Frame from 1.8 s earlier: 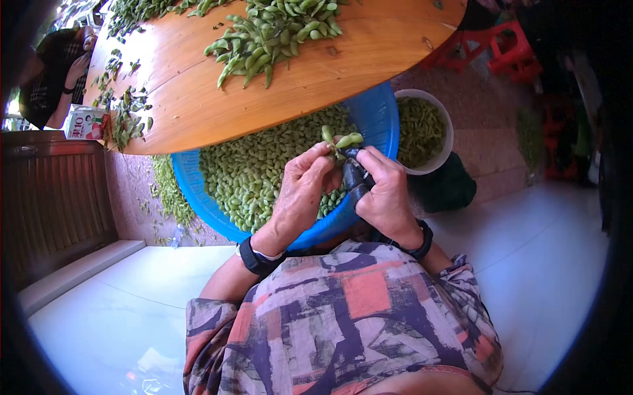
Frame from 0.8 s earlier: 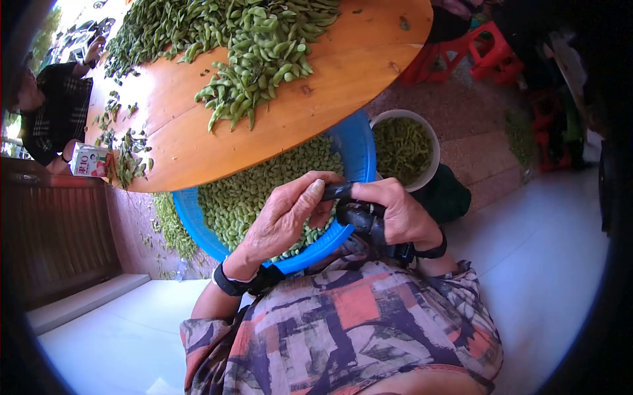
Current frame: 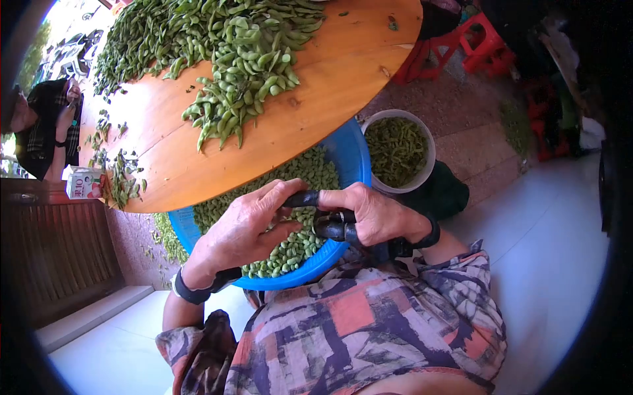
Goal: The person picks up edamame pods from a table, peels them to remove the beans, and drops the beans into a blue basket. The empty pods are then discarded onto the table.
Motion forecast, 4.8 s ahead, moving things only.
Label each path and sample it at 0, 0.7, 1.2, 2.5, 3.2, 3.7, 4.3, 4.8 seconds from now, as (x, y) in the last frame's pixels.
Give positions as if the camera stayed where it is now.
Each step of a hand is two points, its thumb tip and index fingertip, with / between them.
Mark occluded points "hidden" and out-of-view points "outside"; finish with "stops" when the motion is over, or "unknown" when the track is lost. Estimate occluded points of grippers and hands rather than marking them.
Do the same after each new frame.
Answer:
green edamame pod: hidden hidden hidden hidden (283, 167) (293, 177) (289, 195) (291, 191)
left hand: (299, 227)/(305, 188) (297, 192)/(284, 193) (300, 182)/(297, 171) (255, 96)/(262, 86) (279, 174)/(278, 171) (285, 184)/(287, 189) (289, 193)/(291, 189) (289, 196)/(280, 194)
right hand: (328, 236)/(309, 219) (318, 209)/(296, 200) (318, 220)/(282, 198) (340, 140)/(321, 115) (303, 183)/(284, 159) (308, 167)/(288, 175) (326, 206)/(304, 189) (321, 209)/(310, 193)

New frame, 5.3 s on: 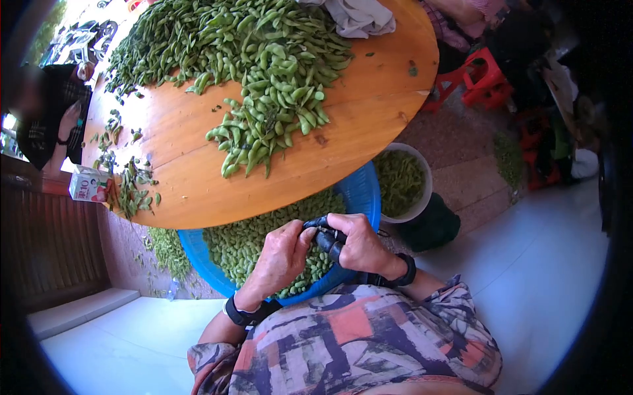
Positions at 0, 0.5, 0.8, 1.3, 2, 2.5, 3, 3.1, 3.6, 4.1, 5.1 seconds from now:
green edamame pod: (314, 231) (320, 223) (329, 209) (326, 234) (369, 215) (344, 215) (334, 217) (336, 214) hidden hidden hidden
left hand: (312, 231)/(303, 239) (311, 230)/(321, 239) (308, 236)/(317, 239) (316, 241)/(332, 235) (362, 214)/(357, 217) (338, 220)/(336, 226) (332, 225)/(332, 233) (331, 224)/(332, 234) (337, 254)/(341, 251) (254, 193)/(257, 183) (243, 154)/(245, 144)
right hand: (325, 238)/(330, 233) (343, 214)/(325, 218) (354, 207)/(338, 208) (365, 214)/(352, 207) (386, 217)/(372, 213) (349, 220)/(346, 202) (339, 224)/(332, 212) (349, 219)/(334, 213) (415, 163)/(407, 160) (422, 179)/(415, 173) (322, 200)/(309, 182)

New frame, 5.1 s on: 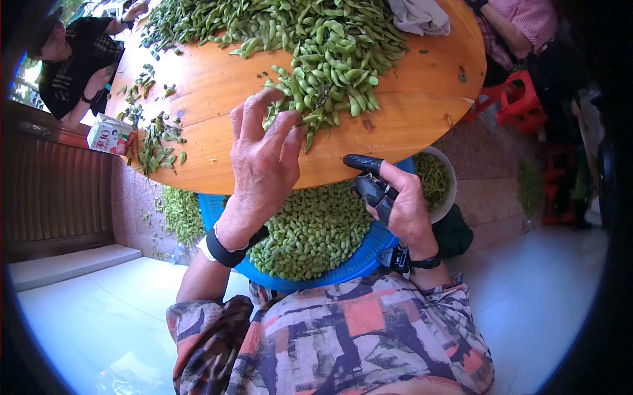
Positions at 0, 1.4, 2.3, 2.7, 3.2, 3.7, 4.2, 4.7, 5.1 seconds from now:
green edamame pod: hidden (374, 177) (377, 197) (376, 201) (359, 202) (355, 206) (343, 214) (338, 213) (352, 202)
left hand: (290, 123)/(295, 113) (357, 180)/(359, 177) (371, 209)/(369, 200) (373, 215)/(368, 211) (354, 210)/(352, 207) (352, 204)/(349, 217) (345, 217)/(350, 208) (338, 210)/(348, 203) (349, 214)/(343, 206)
right hand: (363, 186)/(351, 165) (404, 164)/(379, 164) (478, 156)/(474, 137) (472, 161)/(455, 154) (367, 206)/(359, 189) (365, 209)/(355, 190) (360, 228)/(357, 209) (356, 220)/(346, 201) (356, 211)/(353, 179)

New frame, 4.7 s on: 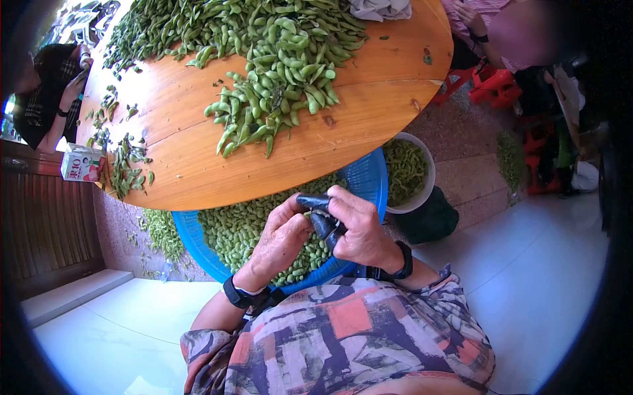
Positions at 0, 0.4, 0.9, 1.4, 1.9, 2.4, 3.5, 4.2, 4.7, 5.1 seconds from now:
green edamame pod: (308, 215) (321, 203) (323, 212) (314, 204) (316, 205) hidden hidden hidden hidden hidden
green edamame pod: hidden hidden hidden hidden hidden hidden (313, 195) (321, 214) (315, 220) (313, 207)
left hand: (307, 212)/(317, 203) (319, 215)/(313, 207) (317, 227)/(313, 221) (308, 210)/(308, 224) (308, 212)/(322, 208) (232, 157)/(228, 150) (302, 203)/(302, 204) (313, 221)/(312, 212) (319, 218)/(315, 211) (307, 211)/(316, 201)
right hand: (327, 220)/(313, 202) (325, 211)/(319, 179) (325, 220)/(312, 189) (321, 211)/(309, 189) (328, 207)/(322, 193) (439, 168)/(436, 153) (325, 204)/(309, 193) (333, 227)/(332, 220) (334, 235)/(327, 228) (340, 232)/(328, 214)

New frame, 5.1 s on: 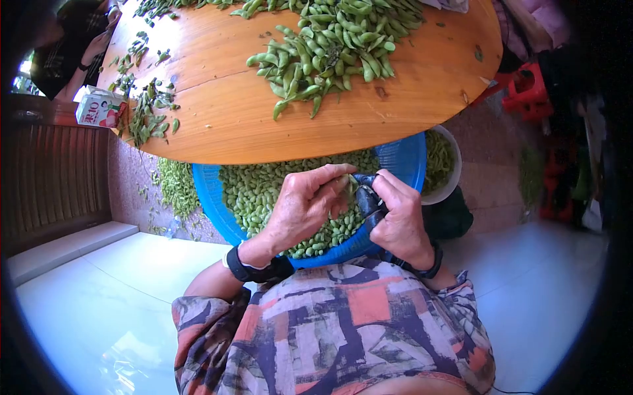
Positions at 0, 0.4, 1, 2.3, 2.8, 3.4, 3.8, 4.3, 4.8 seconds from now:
green edamame pod: (352, 179) (349, 177) (357, 175) (355, 166) hidden hidden hidden hidden hidden
green edamame pod: (279, 110) (279, 110) (279, 110) (279, 110) (279, 110) (262, 115) (351, 169) (348, 177) (354, 190)
left hand: (345, 181)/(355, 172) (343, 183)/(361, 168) (353, 174)/(364, 173) (349, 180)/(363, 164) (324, 188)/(330, 177) (261, 119)/(258, 114) (348, 170)/(340, 173) (335, 163)/(349, 178) (349, 191)/(339, 203)
right hand: (374, 209)/(367, 188) (365, 210)/(364, 189) (372, 195)/(375, 182) (400, 184)/(400, 161) (473, 172)/(475, 153) (427, 174)/(424, 156) (368, 188)/(350, 160) (366, 186)/(352, 172) (371, 202)/(369, 190)

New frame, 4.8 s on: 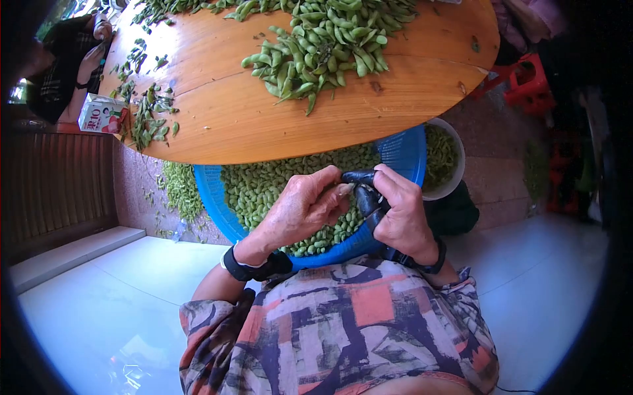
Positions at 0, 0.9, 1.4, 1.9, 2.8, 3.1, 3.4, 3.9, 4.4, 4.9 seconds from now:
green edamame pod: (352, 186) (448, 156) hidden hidden hidden hidden hidden hidden hidden hidden
green edamame pod: (273, 90) (273, 90) (282, 86) (356, 151) (357, 184) (347, 187) (338, 174) (369, 167) hidden hidden
green edamame pod: (311, 104) (311, 104) (311, 104) (311, 104) (311, 104) (311, 104) (311, 104) (311, 104) (311, 95) (355, 145)
left hand: (347, 188)/(338, 199) (331, 183)/(348, 175) (278, 91)/(278, 82) (340, 161)/(336, 149) (363, 193)/(358, 176) (348, 192)/(354, 183) (339, 185)/(356, 175) (353, 199)/(366, 192) (306, 104)/(301, 99) (351, 148)/(343, 125)
right hand: (370, 197)/(366, 186) (459, 169)/(460, 159) (429, 160)/(428, 146) (375, 167)/(356, 167) (378, 201)/(380, 190) (377, 207)/(377, 197) (354, 205)/(353, 189) (380, 186)/(384, 177) (461, 166)/(463, 145) (377, 156)/(373, 121)

